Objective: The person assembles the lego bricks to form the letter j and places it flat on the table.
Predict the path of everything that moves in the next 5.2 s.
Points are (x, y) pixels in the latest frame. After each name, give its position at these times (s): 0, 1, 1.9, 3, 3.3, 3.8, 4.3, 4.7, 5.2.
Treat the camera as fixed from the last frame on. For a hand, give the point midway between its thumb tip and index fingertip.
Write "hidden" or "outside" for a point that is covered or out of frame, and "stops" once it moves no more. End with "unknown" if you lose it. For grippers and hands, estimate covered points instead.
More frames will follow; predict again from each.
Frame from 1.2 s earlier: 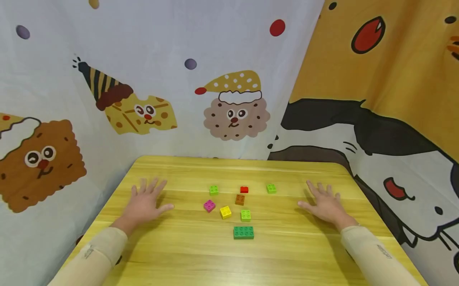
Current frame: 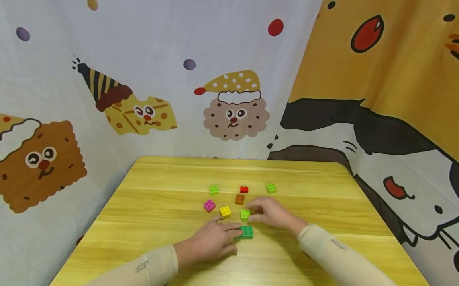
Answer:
long dark green lego brick: (243, 232) (236, 214) stops
yellow square lego brick: (225, 211) (223, 202) stops
left hand: (242, 243) (236, 219) stops

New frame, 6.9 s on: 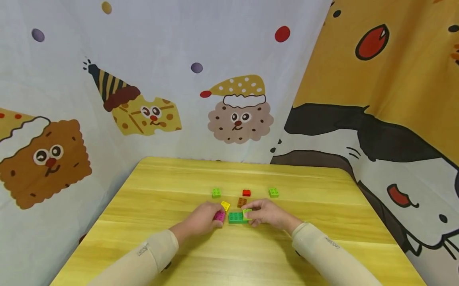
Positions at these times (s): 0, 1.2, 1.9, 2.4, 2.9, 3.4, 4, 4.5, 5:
magenta square lego brick: (219, 216) (229, 214) stops
left hand: (223, 220) (234, 219) stops

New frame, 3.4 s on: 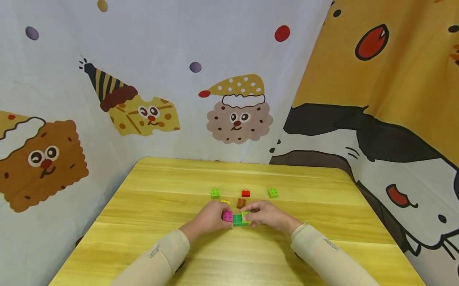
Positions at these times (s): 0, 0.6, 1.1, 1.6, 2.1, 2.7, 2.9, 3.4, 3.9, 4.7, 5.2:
right hand: (243, 216) (243, 216) (243, 216) (243, 216) (243, 216) (245, 214) (249, 214) (267, 211) (280, 202) (274, 195) (274, 195)

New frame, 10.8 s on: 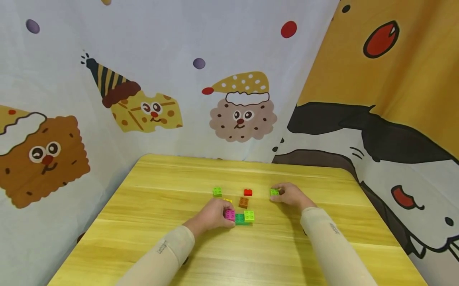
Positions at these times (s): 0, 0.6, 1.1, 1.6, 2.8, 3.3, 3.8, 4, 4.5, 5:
lime green square lego brick: (275, 192) (275, 194) (274, 195) (262, 200) (248, 211) stops
right hand: (272, 194) (273, 196) (273, 196) (260, 201) (245, 216) (245, 213) (247, 208) stops

